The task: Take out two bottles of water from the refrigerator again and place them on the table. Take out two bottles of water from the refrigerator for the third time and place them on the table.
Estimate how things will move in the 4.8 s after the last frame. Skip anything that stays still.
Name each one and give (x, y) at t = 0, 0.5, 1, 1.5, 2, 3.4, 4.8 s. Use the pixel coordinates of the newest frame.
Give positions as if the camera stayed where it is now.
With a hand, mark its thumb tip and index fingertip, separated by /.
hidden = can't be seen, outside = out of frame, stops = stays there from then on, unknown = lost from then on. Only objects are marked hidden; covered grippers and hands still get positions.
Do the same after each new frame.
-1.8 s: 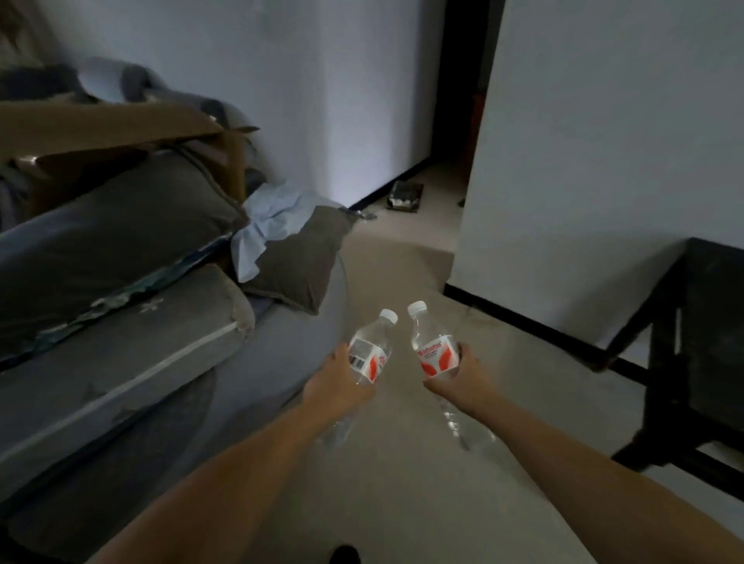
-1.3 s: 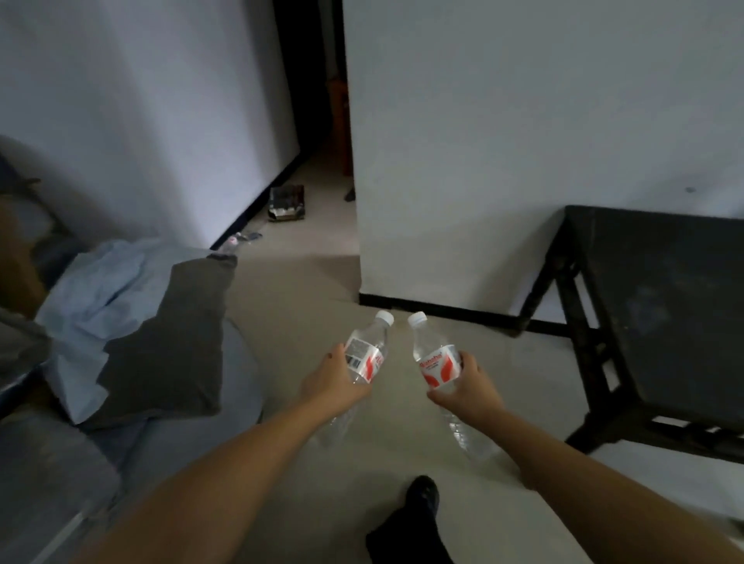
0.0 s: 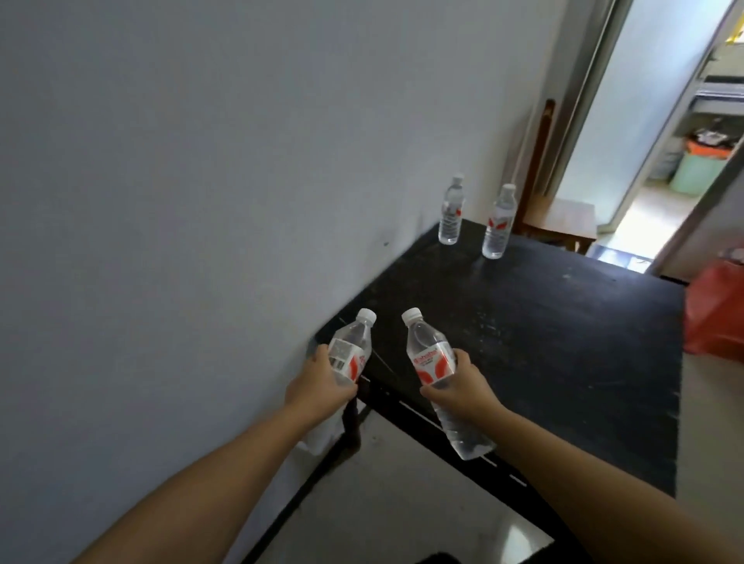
clear water bottle with red-and-white label: (343, 374) (463, 295) (536, 252) (548, 243) (549, 245) hidden hidden
clear water bottle with red-and-white label: (441, 381) (545, 318) (606, 269) (611, 259) (608, 261) hidden hidden
left hand: (357, 383)/(330, 348) (479, 300)/(465, 275) (546, 258)/(534, 242) (559, 250)/(547, 231) (527, 264)/(516, 256) (202, 423)/(195, 422) unknown
right hand: (419, 389)/(443, 352) (524, 314)/(550, 304) (584, 268)/(617, 258) (589, 257)/(623, 251) (590, 285)/(609, 292) (271, 379)/(275, 379) unknown

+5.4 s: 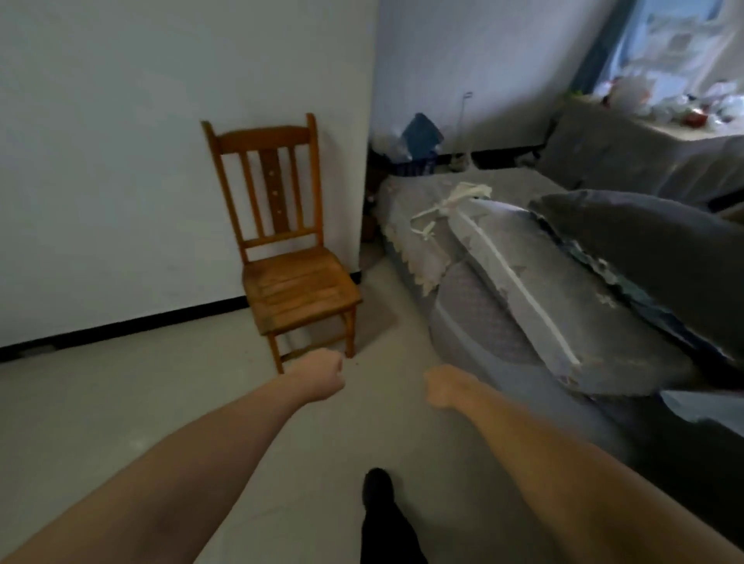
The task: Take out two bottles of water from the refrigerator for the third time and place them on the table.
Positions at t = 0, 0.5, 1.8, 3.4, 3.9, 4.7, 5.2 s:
left hand: (341, 375)/(335, 374) (220, 294)/(211, 293) outside outside outside outside outside
right hand: (431, 388)/(429, 383) (276, 271)/(281, 278) outside outside outside outside outside

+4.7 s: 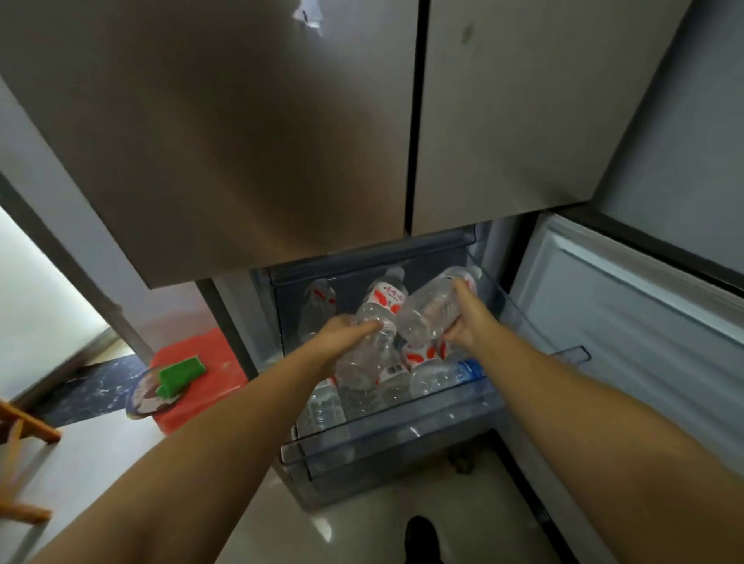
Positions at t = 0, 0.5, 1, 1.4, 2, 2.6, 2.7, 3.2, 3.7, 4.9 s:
clear water bottle with red-and-white label: (372, 329) (485, 365) outside outside hidden hidden hidden hidden hidden hidden
clear water bottle with red-and-white label: (436, 306) (570, 386) outside hidden hidden hidden hidden hidden hidden hidden
left hand: (382, 321)/(371, 328) (497, 354)/(501, 360) outside outside unknown
right hand: (444, 277)/(429, 292) (560, 344)/(541, 347) outside unknown

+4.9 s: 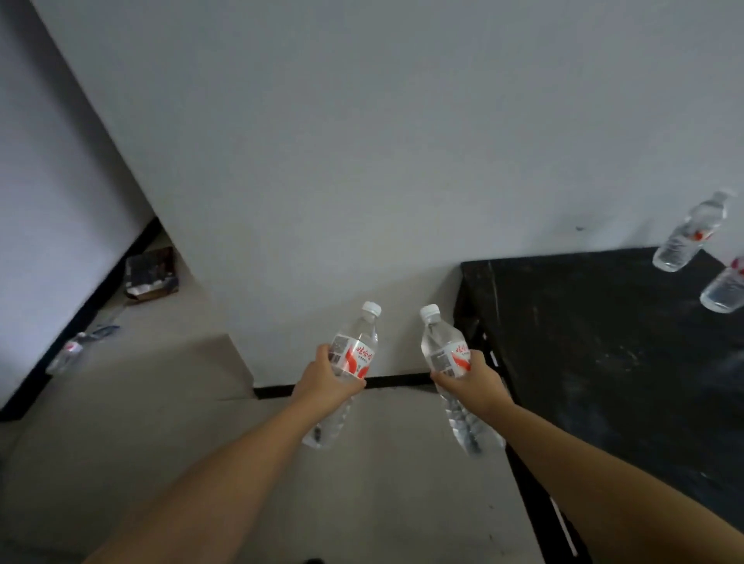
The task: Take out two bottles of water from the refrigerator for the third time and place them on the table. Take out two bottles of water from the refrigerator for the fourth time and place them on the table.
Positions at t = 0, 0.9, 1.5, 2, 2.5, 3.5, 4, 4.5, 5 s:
clear water bottle with red-and-white label: (345, 372) (485, 240) (623, 221) (641, 230) (641, 230) (633, 236) (633, 236) hidden hidden
clear water bottle with red-and-white label: (453, 374) (545, 284) (686, 260) (684, 266) (685, 267) (662, 271) (662, 271) hidden hidden
left hand: (367, 380)/(340, 350) (496, 256)/(490, 239) (628, 242)/(619, 224) (641, 251)/(639, 233) (640, 252)/(640, 231) (525, 242)/(528, 241) (416, 240)/(411, 234) (314, 305)/(304, 306) (190, 427)/(168, 426)
right hand: (431, 371)/(456, 357) (531, 276)/(558, 284) (664, 258)/(706, 265) (661, 266)/(705, 275) (662, 269)/(707, 274) (548, 255)/(556, 260) (459, 243)/(457, 246) (349, 270)/(345, 274) (229, 363)/(242, 362)

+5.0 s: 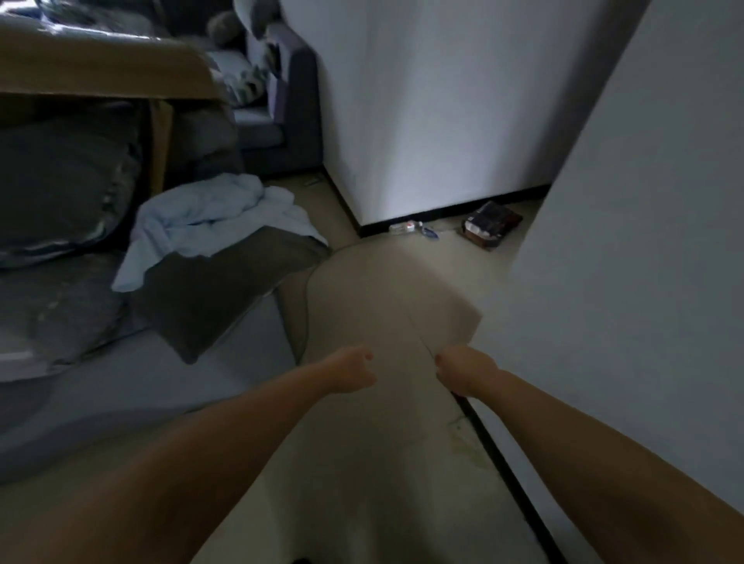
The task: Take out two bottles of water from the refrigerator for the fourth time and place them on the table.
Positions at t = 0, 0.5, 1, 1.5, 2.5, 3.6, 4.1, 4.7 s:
left hand: (374, 372)/(369, 350) (104, 383)/(97, 370) outside outside unknown
right hand: (441, 364)/(449, 376) (191, 345)/(198, 348) outside outside unknown

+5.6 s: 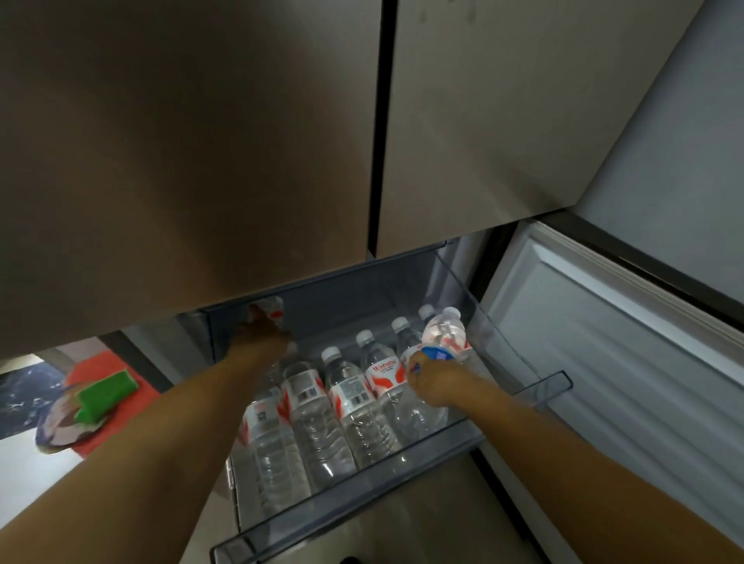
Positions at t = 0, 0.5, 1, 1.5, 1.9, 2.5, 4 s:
clear water bottle with red-and-white label: (263, 329) (300, 340) (371, 365) (366, 373) (398, 349) (587, 485) hidden
clear water bottle with blue label: (439, 358) (438, 353) (433, 354) (430, 355) (464, 325) (684, 545) hidden
left hand: (287, 333)/(262, 313) (324, 337)/(309, 335) (401, 375)/(355, 344) (395, 367)/(367, 352) (425, 357)/(399, 321) (618, 516)/(605, 447) unknown
right hand: (418, 387)/(414, 363) (416, 353)/(466, 326) (414, 353)/(456, 331) (420, 341)/(427, 346) (450, 312)/(461, 309) (667, 507)/(712, 523) unknown

